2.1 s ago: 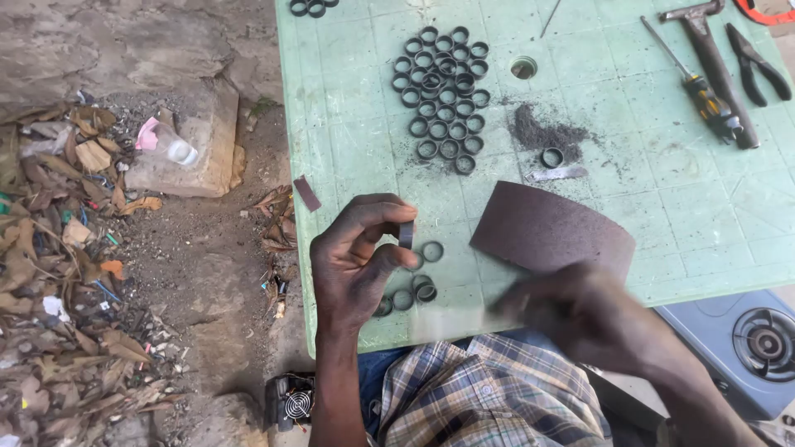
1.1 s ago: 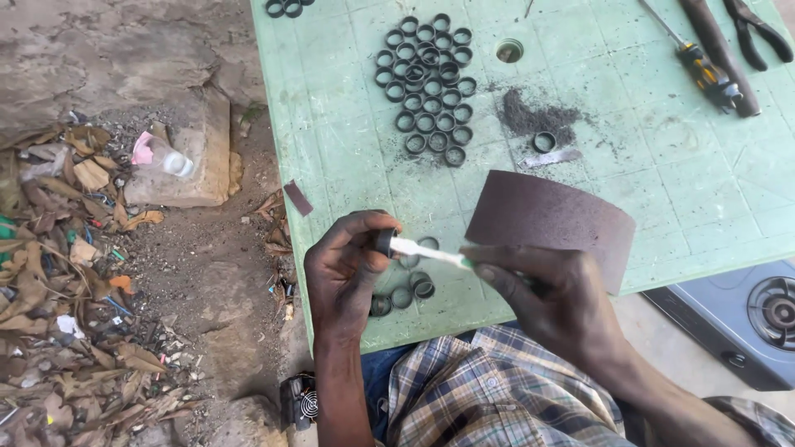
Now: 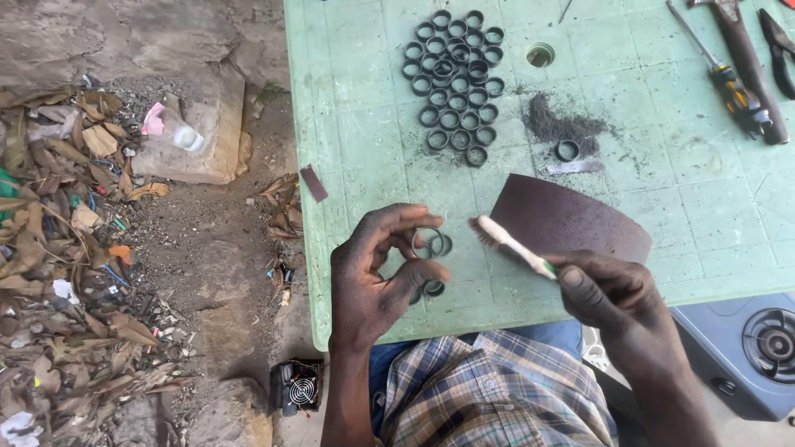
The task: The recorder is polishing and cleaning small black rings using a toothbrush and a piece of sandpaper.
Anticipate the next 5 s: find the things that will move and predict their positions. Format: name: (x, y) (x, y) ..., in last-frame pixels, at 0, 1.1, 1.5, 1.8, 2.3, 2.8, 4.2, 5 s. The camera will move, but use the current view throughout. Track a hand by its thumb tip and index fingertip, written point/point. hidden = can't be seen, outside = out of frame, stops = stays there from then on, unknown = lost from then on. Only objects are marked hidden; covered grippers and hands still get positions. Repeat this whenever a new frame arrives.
white and green toothbrush: (532, 258) (483, 259) (493, 236) (503, 210) (494, 231) (493, 262) stops
small black ring: (426, 242) (426, 243) (424, 243) (417, 235) (401, 250) (401, 254) (421, 244) (475, 237)
flat metal blade: (574, 166) (574, 166) (574, 166) (574, 166) (574, 166) (574, 166) (719, 151) (559, 222)
left hand: (452, 272)/(422, 209) (442, 260)/(404, 187) (434, 260)/(406, 195) (425, 251)/(400, 195) (414, 260)/(387, 223) (412, 268)/(387, 226) (429, 256)/(407, 214) (481, 255)/(473, 215)
right hand: (569, 278)/(543, 265) (515, 276)/(509, 261) (521, 251)/(516, 236) (517, 237)/(513, 215) (494, 253)/(490, 236) (611, 181)/(608, 170) (730, 180)/(739, 155) (570, 251)/(552, 266)

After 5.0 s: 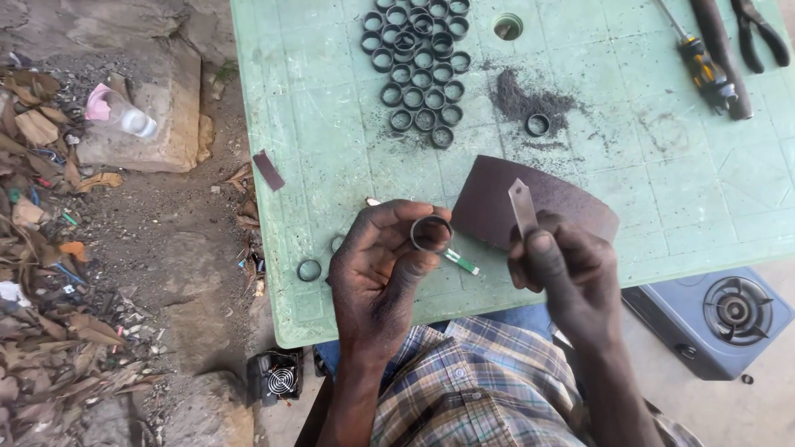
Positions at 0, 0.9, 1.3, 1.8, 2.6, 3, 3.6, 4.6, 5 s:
small black ring: (431, 235) (429, 229) (427, 224) (434, 236) (435, 239) (431, 245) (442, 247) (434, 250) (430, 255)
flat metal blade: (524, 211) (479, 234) (480, 197) (474, 234) (454, 222) (463, 222) (473, 239) (479, 253) (466, 248)
left hand: (437, 255)/(429, 210) (422, 237)/(424, 204) (424, 235)/(425, 204) (423, 234)/(434, 201) (435, 250)/(420, 197) (437, 256)/(406, 186) (446, 266)/(428, 202) (440, 271)/(428, 226) (429, 269)/(416, 204)
right hand: (534, 244)/(516, 259) (486, 243)/(483, 249) (496, 233)/(493, 241) (486, 247)/(487, 246) (481, 235)/(484, 247) (489, 247)/(495, 266) (496, 261)/(495, 282) (507, 270)/(516, 276) (495, 257)/(500, 264)

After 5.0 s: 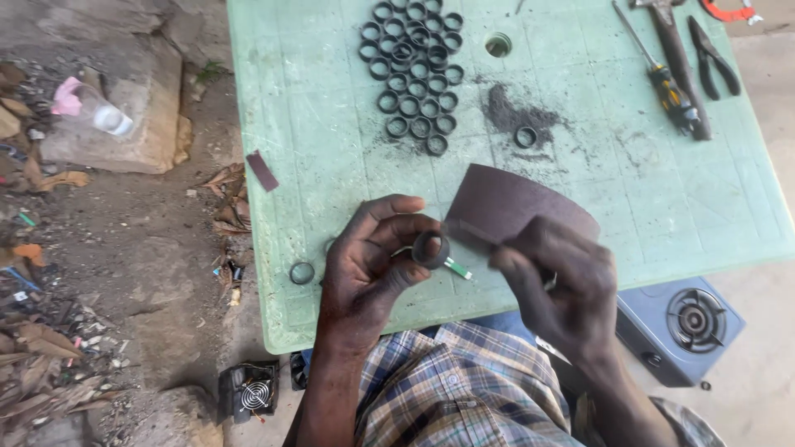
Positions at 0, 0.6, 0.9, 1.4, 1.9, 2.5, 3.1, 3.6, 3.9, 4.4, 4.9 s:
white and green toothbrush: (451, 264) (451, 264) (451, 264) (451, 264) (394, 239) (392, 284) (418, 283) (452, 282) (489, 256) (539, 271) (502, 265)
small black ring: (430, 248) (428, 246) (419, 244) (380, 238) (333, 244) (354, 237) (372, 239) (383, 247) (384, 248) (385, 250) (384, 241)
flat metal blade: (472, 237) (466, 230) (464, 205) (619, 142) (608, 170) stops
left hand: (430, 261)/(415, 199) (435, 266)/(422, 209) (428, 263)/(416, 208) (397, 262)/(402, 215) (337, 263)/(329, 221) (340, 250)/(358, 217) (342, 241)/(384, 224) (350, 235)/(396, 237) (356, 235)/(401, 234) (361, 239)/(393, 232) (386, 240)/(395, 217)
right hand: (491, 251)/(493, 259) (486, 243)/(491, 249) (486, 244)/(494, 256) (630, 154)/(625, 157) (422, 258)/(421, 239) (448, 282)/(438, 271) (481, 273)/(473, 246) (510, 259)/(499, 234) (520, 221)/(500, 211) (562, 244)/(549, 225) (529, 250)/(507, 226)

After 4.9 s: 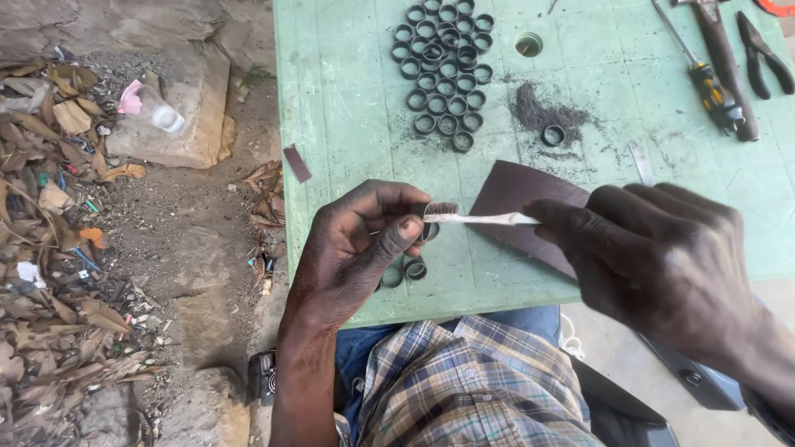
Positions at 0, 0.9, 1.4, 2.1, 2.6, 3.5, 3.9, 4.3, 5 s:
white and green toothbrush: (513, 219) (545, 236) (520, 257) (454, 257) (462, 269) (464, 272) (488, 263) (521, 251) (571, 232)
small black ring: (414, 226) (417, 227) (400, 225) (382, 222) (348, 208) (342, 160) outside outside outside
left hand: (415, 224)/(425, 205) (411, 243)/(408, 213) (403, 242)/(394, 207) (391, 230)/(378, 210) (326, 202)/(348, 185) (325, 160)/(343, 147) outside outside (308, 216)/(310, 200)
right hand: (555, 239)/(533, 216) (545, 270)/(535, 230) (524, 282)/(497, 326) (479, 280)/(461, 278) (488, 296)/(474, 294) (481, 295)/(471, 287) unknown

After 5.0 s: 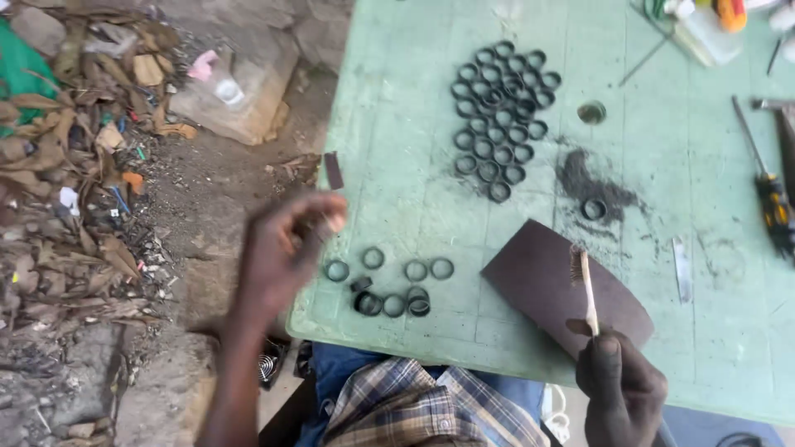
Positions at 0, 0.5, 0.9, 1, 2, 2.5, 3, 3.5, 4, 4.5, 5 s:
white and green toothbrush: (591, 315) (598, 378) (497, 377) (482, 368) (506, 333) (496, 316) (512, 334) (481, 331) (487, 343) (529, 331) (520, 322)
small black ring: (441, 268) (425, 265) (390, 308) (391, 310) (435, 297) (440, 300) (433, 293) (434, 296) (447, 302) (440, 290) (423, 278)
left hand: (337, 214)/(344, 201) (430, 275)/(428, 244) (393, 300)/(420, 271) (395, 299)/(423, 275) (427, 298)/(434, 257) (435, 297)/(448, 267) (419, 288)/(426, 259) (435, 295)/(444, 266) (431, 298)/(436, 266) (433, 298)/(438, 263) (413, 275)/(426, 249)
right hand: (605, 338)/(575, 325) (609, 419)/(580, 387) (519, 413)/(523, 385) (507, 405)/(502, 378) (524, 369)/(519, 332) (539, 358)/(511, 325) (539, 367)/(508, 346) (505, 356)/(490, 332) (505, 376)/(501, 354) (521, 363)/(500, 339) (522, 364)/(517, 340)

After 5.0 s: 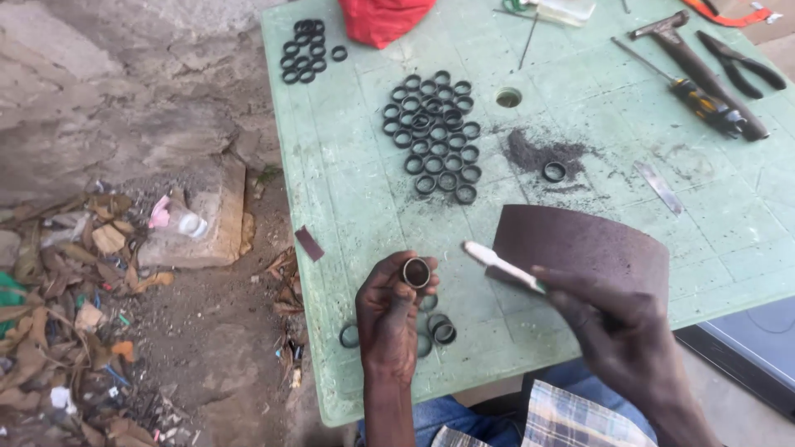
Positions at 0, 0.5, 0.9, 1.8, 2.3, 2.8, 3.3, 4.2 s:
white and green toothbrush: (527, 278) (478, 301) (486, 274) (481, 281) (521, 290) (463, 303) (482, 276) (469, 265)
small black ring: (416, 273) (421, 281) (420, 279) (419, 290) (403, 286) (414, 284) (405, 283) (381, 287)
left hand: (411, 283)/(412, 259) (411, 287)/(416, 259) (408, 287)/(413, 262) (417, 291)/(425, 267) (407, 296)/(401, 270) (411, 291)/(408, 265) (405, 291)/(397, 267) (377, 305)/(376, 292)
right hand: (550, 313)/(534, 296) (521, 311)/(504, 294) (514, 297)/(505, 275) (532, 293)/(499, 274) (534, 320)/(505, 317) (492, 319)/(484, 291) (500, 302)/(495, 275) (507, 293)/(496, 274)

